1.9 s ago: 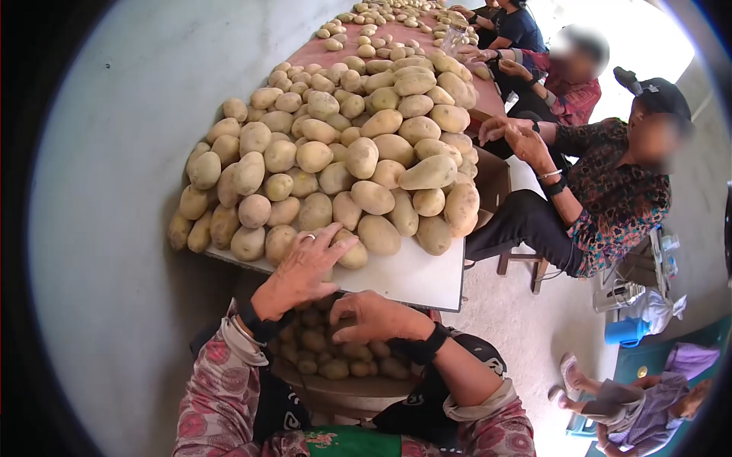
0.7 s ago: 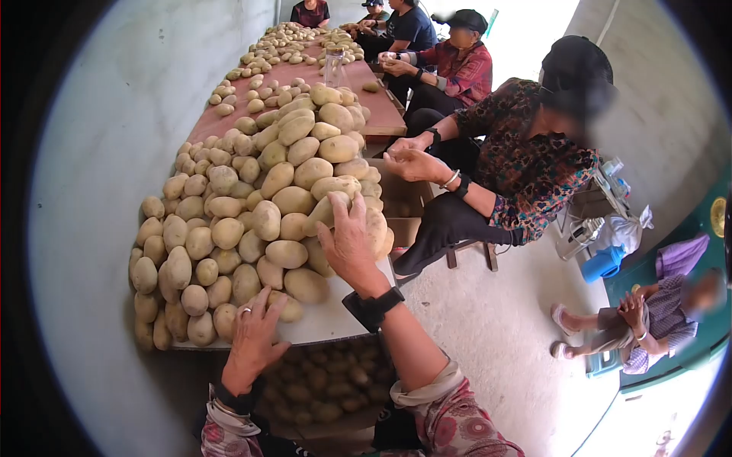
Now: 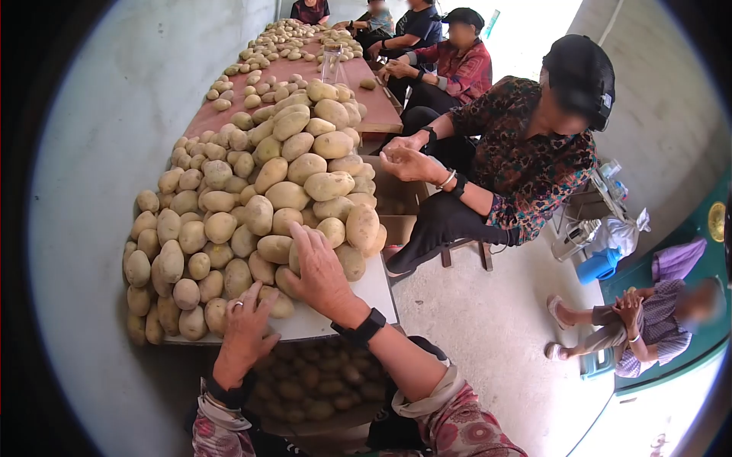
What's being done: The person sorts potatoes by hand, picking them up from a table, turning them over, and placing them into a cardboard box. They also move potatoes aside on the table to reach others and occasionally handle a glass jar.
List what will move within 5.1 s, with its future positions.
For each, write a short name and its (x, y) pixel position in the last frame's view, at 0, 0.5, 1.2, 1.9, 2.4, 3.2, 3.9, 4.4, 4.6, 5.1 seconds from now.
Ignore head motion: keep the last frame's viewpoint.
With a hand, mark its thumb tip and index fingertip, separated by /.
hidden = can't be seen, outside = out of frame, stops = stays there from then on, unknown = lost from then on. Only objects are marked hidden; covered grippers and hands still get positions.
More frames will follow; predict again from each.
small pale potato: hidden hidden (290, 269) (298, 274) (288, 388) hidden hidden hidden hidden hidden
oval tan potato: (276, 248) (276, 248) (276, 248) (276, 248) (276, 248) (276, 248) (275, 251) (292, 294) (289, 327) (307, 316)
right hand: (288, 269)/(290, 228) (300, 277)/(292, 232) (289, 280)/(295, 253) (287, 283)/(293, 261) (294, 407)/(291, 388) (293, 289)/(290, 272) (280, 263)/(273, 234) (286, 272)/(272, 261) (278, 318)/(263, 305) (298, 311)/(284, 295)

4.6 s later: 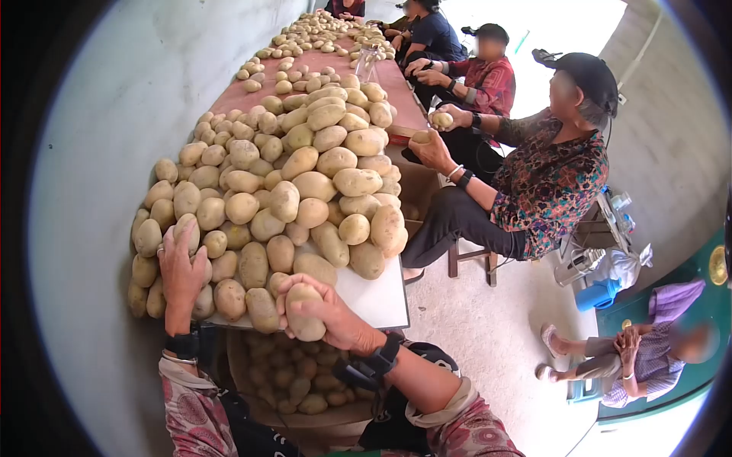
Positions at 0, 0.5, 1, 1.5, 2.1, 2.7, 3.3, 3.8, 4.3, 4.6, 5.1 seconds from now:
oval tan potato: (304, 311) (325, 302) (323, 285) (311, 320) hidden hidden hidden hidden hidden hidden hidden
long pale potato: (186, 233) (189, 237) (198, 235) (201, 254) (208, 302) hidden hidden hidden hidden hidden hidden
round pinkish potato: (199, 268) (199, 268) (199, 268) (199, 268) hidden hidden (208, 273) (208, 266) (281, 348) (288, 362) hidden
left hand: (199, 252)/(189, 221) (199, 247)/(189, 223) (203, 246)/(191, 220) (182, 252)/(190, 236) (186, 290)/(203, 283) (225, 296)/(217, 270) (217, 286)/(209, 252) (221, 271)/(207, 247) (295, 366)/(290, 338) (291, 376)/(292, 352) (278, 375)/(277, 358)
right hand: (297, 299)/(282, 285) (318, 294)/(305, 278) (325, 257)/(311, 254) (300, 307)/(291, 306) (330, 320)/(324, 327) (358, 267)/(341, 272) (325, 257)/(315, 266) (322, 252)/(305, 264) (335, 250)/(315, 260) stops

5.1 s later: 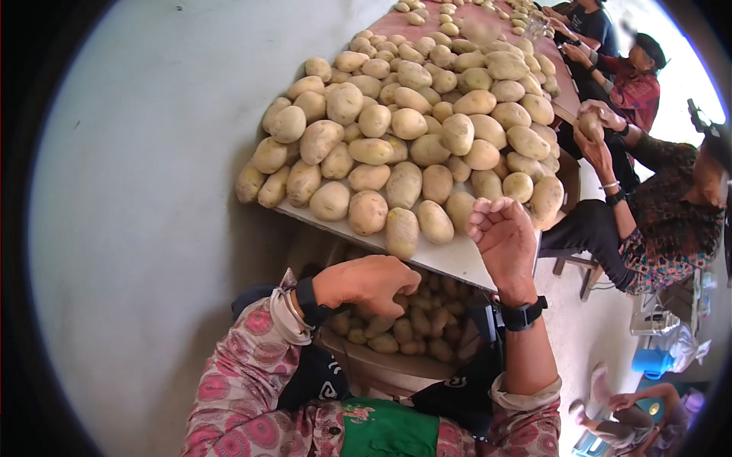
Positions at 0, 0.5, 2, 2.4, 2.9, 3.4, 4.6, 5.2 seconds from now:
oblong speckled potato: (401, 233) (402, 232) (380, 265) hidden hidden hidden hidden hidden
smooth oval yellow potato: (435, 222) (435, 222) (435, 222) (435, 222) (430, 218) (412, 242) (436, 202) (438, 226)
left hand: (394, 310)/(400, 292) (404, 230)/(402, 203) (373, 277)/(396, 251) (370, 200)/(358, 206) (380, 209)/(370, 217) (404, 221)/(393, 223) (436, 187)/(443, 180) (448, 229)/(459, 206)
right hand: (519, 203)/(496, 207) (520, 199)/(499, 204) (527, 199)/(505, 203) (504, 198)/(489, 201) (429, 221)/(450, 204) (409, 256)/(425, 226) (453, 218)/(462, 187) (452, 210)/(441, 201)

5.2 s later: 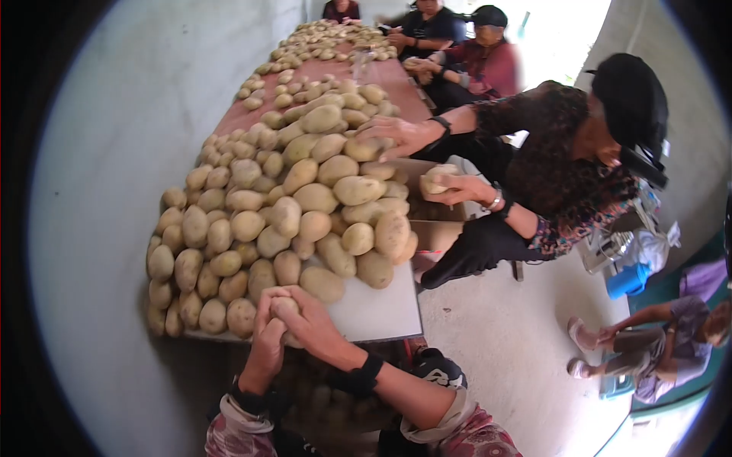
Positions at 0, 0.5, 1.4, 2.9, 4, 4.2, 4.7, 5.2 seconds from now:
smooth oval yellow potato: (285, 314) (290, 329) hidden hidden hidden hidden hidden hidden
large oval tan potato: (321, 283) (321, 283) (306, 300) (291, 314) (295, 305) (294, 304) (293, 305) (296, 312)
left hand: (285, 318)/(288, 294) (295, 344)/(304, 302) (281, 333)/(272, 299) (283, 344)/(285, 299) (257, 322)/(252, 284) (199, 294)/(182, 260) (189, 294)/(170, 260) (185, 291)/(168, 264)
right hand: (279, 302)/(276, 294) (278, 291)/(280, 292) (291, 310)/(316, 301) (283, 334)/(297, 303) (278, 319)/(291, 298) (291, 310)/(294, 288) (291, 323)/(292, 285) (300, 332)/(303, 299)

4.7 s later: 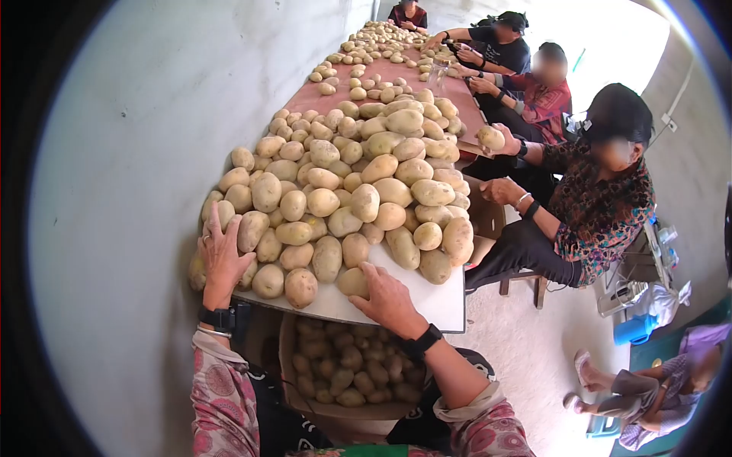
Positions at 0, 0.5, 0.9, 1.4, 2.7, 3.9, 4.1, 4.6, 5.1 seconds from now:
large oval tan potato: (356, 283) (359, 290) (370, 300) (372, 295) (380, 268) stops
large long speckled potato: (252, 230) (249, 229) (251, 228) (240, 220) (265, 246) (356, 296) (343, 296) (312, 272) (299, 260)
round pale potato: (222, 215) (220, 213) (222, 213) (213, 211) (250, 230) (350, 277) (354, 285) (363, 305) (379, 303)
left hand: (249, 253)/(238, 215) (246, 250)/(234, 219) (254, 249)/(237, 217) (241, 238)/(225, 210) (271, 274)/(262, 241) (360, 323)/(361, 287) (341, 318)/(351, 275) (315, 292)/(318, 258) (285, 248)/(304, 250)
right hand: (353, 299)/(364, 264) (362, 308)/(372, 278) (367, 317)/(374, 284) (371, 310)/(377, 281) (376, 291)/(392, 256) (368, 294)/(365, 272) (351, 308)/(352, 270) (361, 323)/(361, 289) (374, 322)/(383, 290)

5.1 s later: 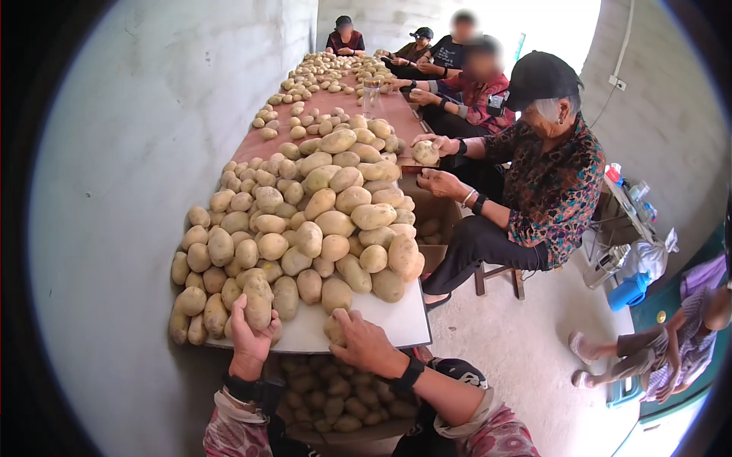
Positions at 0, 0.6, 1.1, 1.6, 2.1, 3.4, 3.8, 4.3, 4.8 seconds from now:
large oval tan potato: (336, 295) (336, 295) (336, 295) (336, 295) (336, 295) (336, 295) (336, 295) (331, 295) (339, 322)
large long speckled potato: (257, 302) (283, 304) (269, 309) (300, 343) hidden hidden hidden hidden hidden
round pale potato: (335, 329) (327, 340) (335, 383) hidden hidden hidden hidden hidden hidden
short yellow potato: (191, 300) (191, 300) (191, 300) (191, 300) (191, 300) (291, 364) hidden hidden hidden
left hand: (241, 294)/(259, 292) (273, 293)/(280, 285) (250, 292)/(268, 287) (304, 329)/(314, 328) (317, 349)/(321, 342) (297, 374)/(299, 356) (297, 378)/(292, 366) (272, 329)/(269, 318) (272, 328)/(269, 314)
right hand: (335, 347)/(336, 316) (336, 352)/(321, 325) (340, 386)/(329, 372) (347, 316)/(347, 320) (392, 255)/(384, 256) (407, 246)/(387, 253) (391, 252)/(374, 261) (324, 302)/(328, 286) (335, 338)/(329, 313)

